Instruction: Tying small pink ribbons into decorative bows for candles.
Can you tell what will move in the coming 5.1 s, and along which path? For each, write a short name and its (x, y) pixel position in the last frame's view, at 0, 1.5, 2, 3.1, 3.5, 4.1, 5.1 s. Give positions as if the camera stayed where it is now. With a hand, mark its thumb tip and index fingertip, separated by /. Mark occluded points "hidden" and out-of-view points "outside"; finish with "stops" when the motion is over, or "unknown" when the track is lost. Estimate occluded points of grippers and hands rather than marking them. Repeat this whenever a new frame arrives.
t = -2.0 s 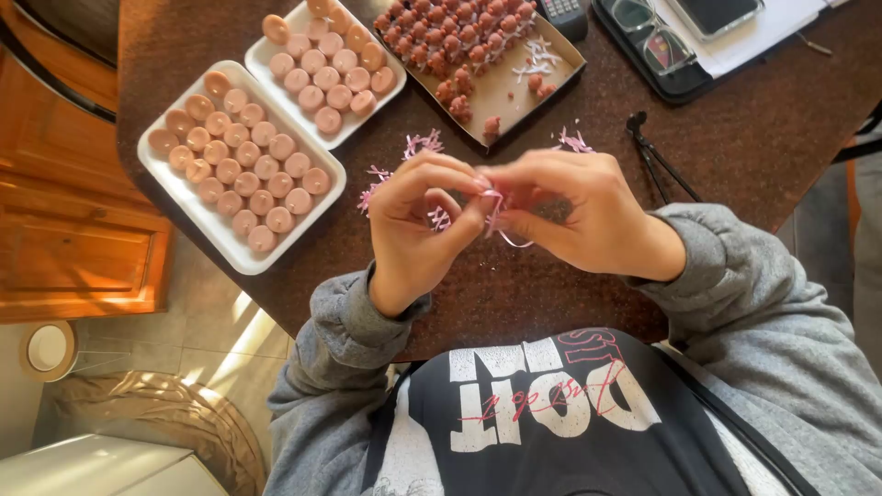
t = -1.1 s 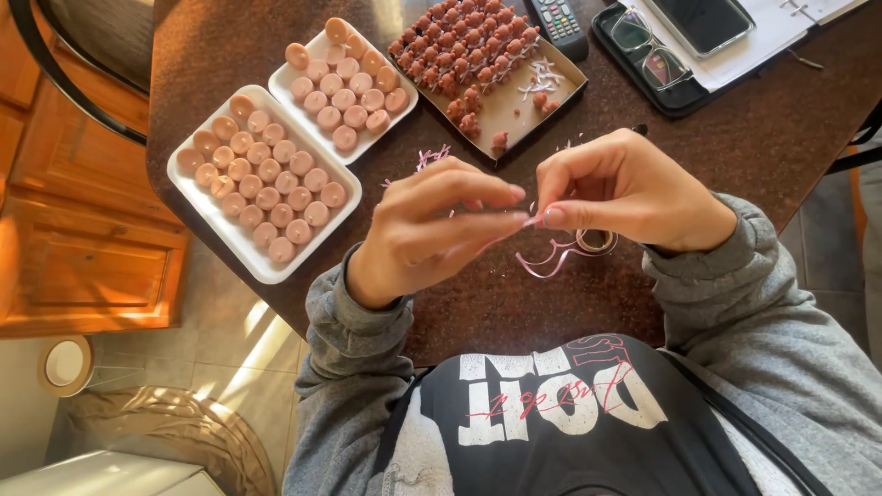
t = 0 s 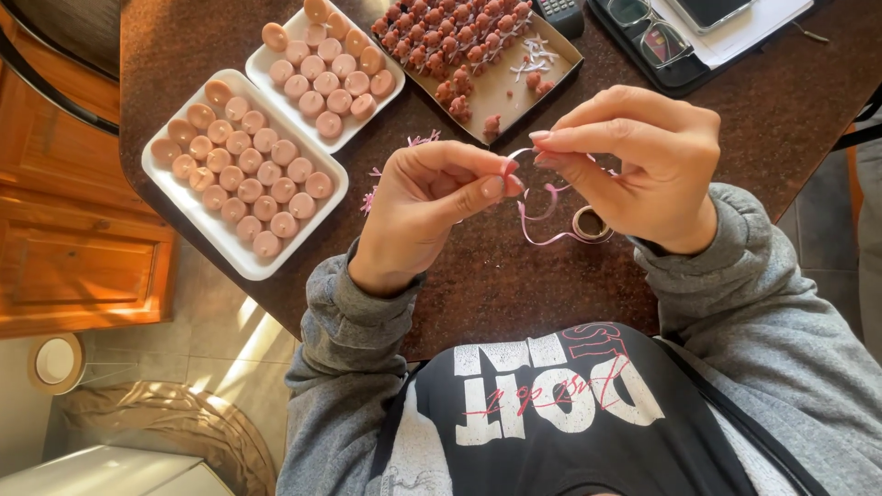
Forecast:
thin pink ribbon: (521, 154) (520, 158) (518, 161) (519, 173) (523, 169) (519, 169) (515, 188)
left hand: (501, 190)/(508, 168) (521, 177)/(518, 158) (514, 178)/(517, 166) (513, 185)/(515, 177) (522, 179)/(519, 174) (495, 173)/(514, 168) (497, 185)/(497, 192)
right hand: (538, 149)/(540, 140) (526, 158)/(533, 161) (525, 160)/(533, 160) (534, 165)/(523, 165) (531, 160)/(537, 161) (534, 164)/(528, 163) (524, 185)/(514, 184)

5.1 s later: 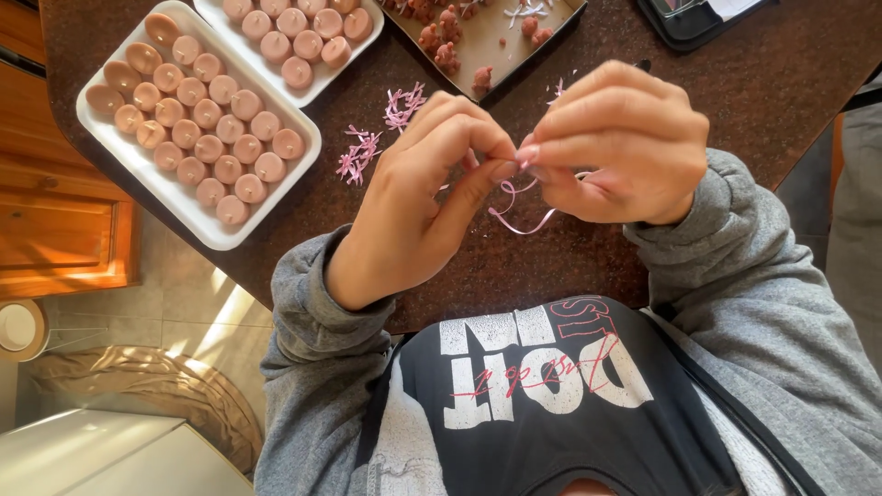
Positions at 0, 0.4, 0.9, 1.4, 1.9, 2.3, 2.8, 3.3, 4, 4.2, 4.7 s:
thin pink ribbon: (524, 161) (529, 169) (534, 162) (525, 147) (513, 135) (529, 133) (537, 130) (529, 129) (531, 132) stops
left hand: (505, 158)/(504, 167) (515, 178)/(526, 167) (522, 179)/(520, 174) (520, 165)/(515, 166) (504, 148)/(499, 150) (482, 113)/(502, 98) (530, 132)/(537, 126) (519, 126)/(523, 118) (528, 145)/(527, 128) stops
right hand: (534, 158)/(522, 155) (544, 159)/(534, 154) (562, 156)/(543, 124) (532, 151)/(530, 149) (523, 132)/(528, 142) (540, 127)/(553, 134) (540, 118)/(551, 126) (538, 126)/(538, 123) (530, 142)/(534, 132) stops

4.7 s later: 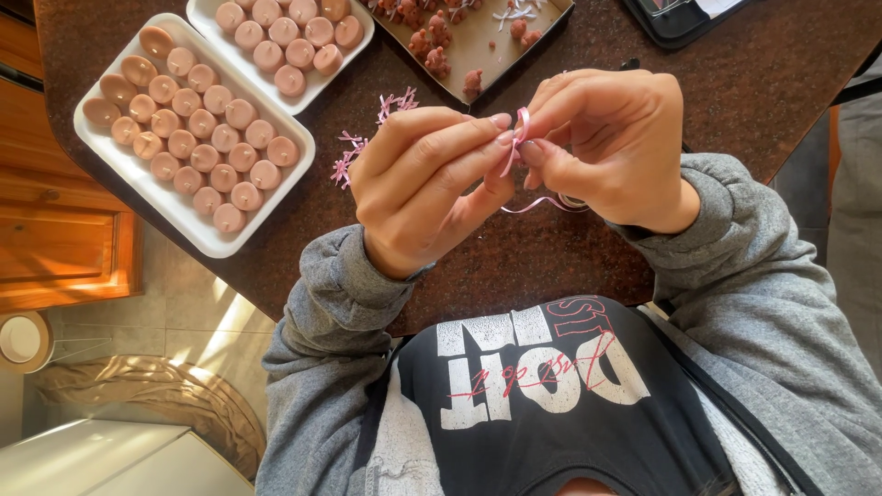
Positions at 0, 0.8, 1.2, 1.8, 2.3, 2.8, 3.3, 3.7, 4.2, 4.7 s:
thin pink ribbon: (518, 139) (507, 149) (506, 152) (514, 149) (520, 150) (518, 150) (505, 180) (519, 194) (517, 148) (506, 167)
left hand: (508, 151)/(508, 139) (503, 153)/(497, 149) (496, 158)/(493, 152) (506, 156)/(507, 147) (511, 153)/(508, 148) (506, 157)/(502, 147) (498, 167)/(492, 173) (522, 199)/(508, 183) (503, 137)/(492, 142) (519, 138)/(507, 147)
right hand: (514, 142)/(521, 142) (517, 146)/(524, 145) (528, 150)/(525, 149) (515, 150)/(518, 146) (514, 146)/(527, 148) (520, 141)/(530, 150) (496, 174)/(509, 163) (521, 180)/(537, 177) (517, 182)/(479, 98) (516, 124)/(500, 62)

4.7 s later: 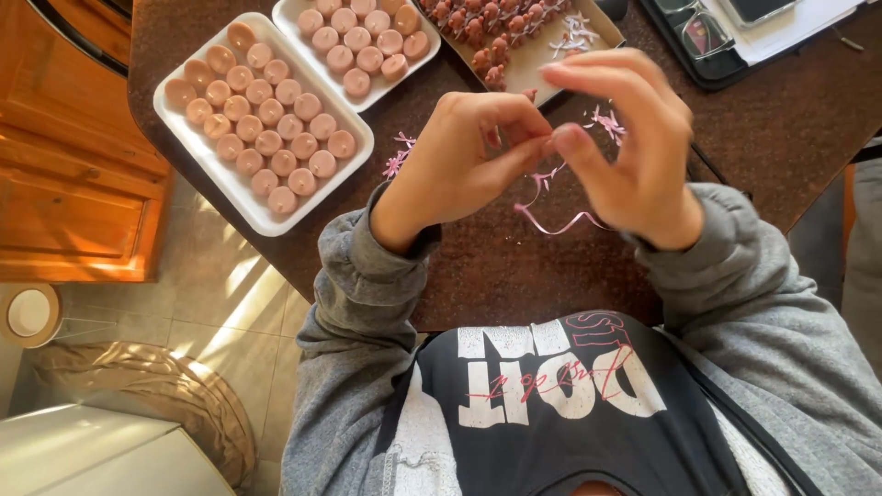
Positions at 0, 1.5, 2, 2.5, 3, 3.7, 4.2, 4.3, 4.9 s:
thin pink ribbon: (546, 172) (559, 127) (560, 104) (529, 90) (530, 93) (551, 102) (555, 94) (554, 96) (557, 103)
left hand: (561, 147)/(548, 154) (535, 157)/(547, 142) (548, 128)/(544, 127) (525, 102)/(516, 105) (525, 96)/(514, 115) (535, 122)/(533, 129) (548, 114)/(542, 92) (550, 114)/(532, 97) (557, 121)/(534, 107)
right hand: (566, 128)/(553, 75) (577, 101)/(578, 98) (592, 122)/(608, 82) (461, 243)/(465, 206) (455, 264)/(470, 205) (561, 81)/(569, 81) (552, 95)/(559, 88) (549, 102)/(557, 95) (556, 114)/(556, 112)

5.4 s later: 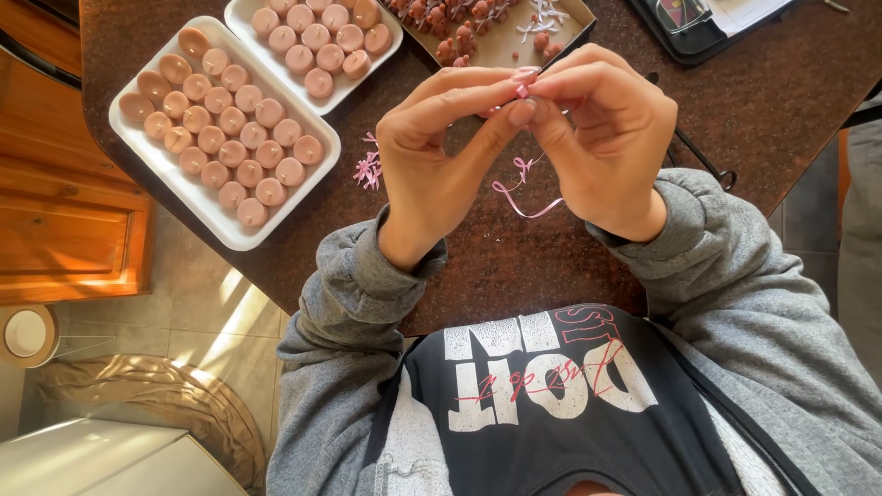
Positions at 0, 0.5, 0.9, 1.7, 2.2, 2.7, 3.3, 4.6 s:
thin pink ribbon: (524, 91) (529, 100) (518, 109) (543, 117) (523, 136) (515, 148) (521, 132) (514, 126)
left hand: (526, 111)/(524, 89) (511, 124)/(517, 125) (510, 129)/(515, 130) (529, 131)/(531, 125) (524, 143)/(513, 135) (511, 154)/(503, 153) (520, 140)/(511, 136) (501, 130)/(506, 122)
right hand: (524, 101)/(528, 94) (543, 67)/(551, 65) (526, 107)/(525, 100) (546, 107)/(552, 113) (535, 128)/(525, 126) (517, 152)/(518, 147) (514, 119)/(529, 133) (520, 121)/(511, 97)

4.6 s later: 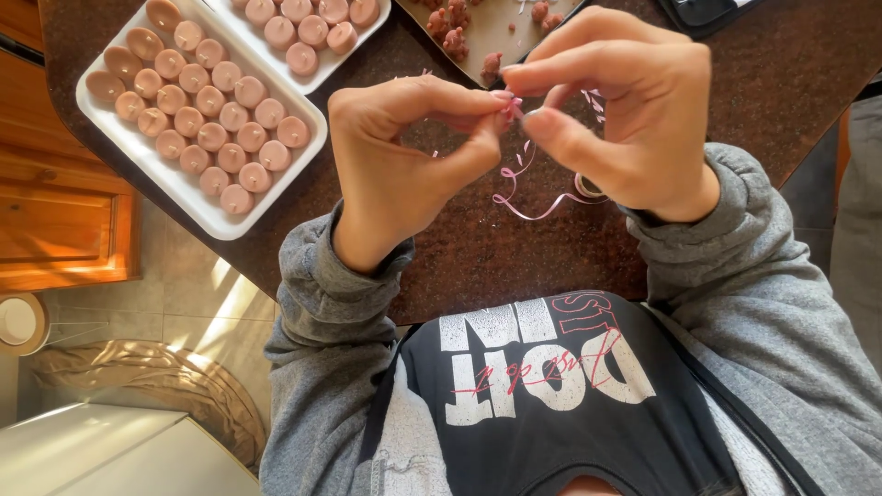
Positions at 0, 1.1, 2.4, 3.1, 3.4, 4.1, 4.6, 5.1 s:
thin pink ribbon: (514, 107) (524, 198) (555, 147) (555, 140) (556, 140) (539, 134) (541, 129) (553, 119)
left hand: (500, 112)/(506, 103) (527, 203)/(512, 144) (496, 122)/(520, 106) (542, 151)/(558, 134) (542, 151)/(558, 128) (531, 146)/(536, 137) (520, 138)/(519, 132) (516, 126)/(540, 110)
right hand: (522, 102)/(512, 75) (562, 193)/(538, 179) (548, 136)/(577, 138) (556, 124)/(580, 130) (560, 121)/(583, 128) (547, 127)/(560, 132) (553, 126)/(572, 128) (574, 90)/(589, 107)

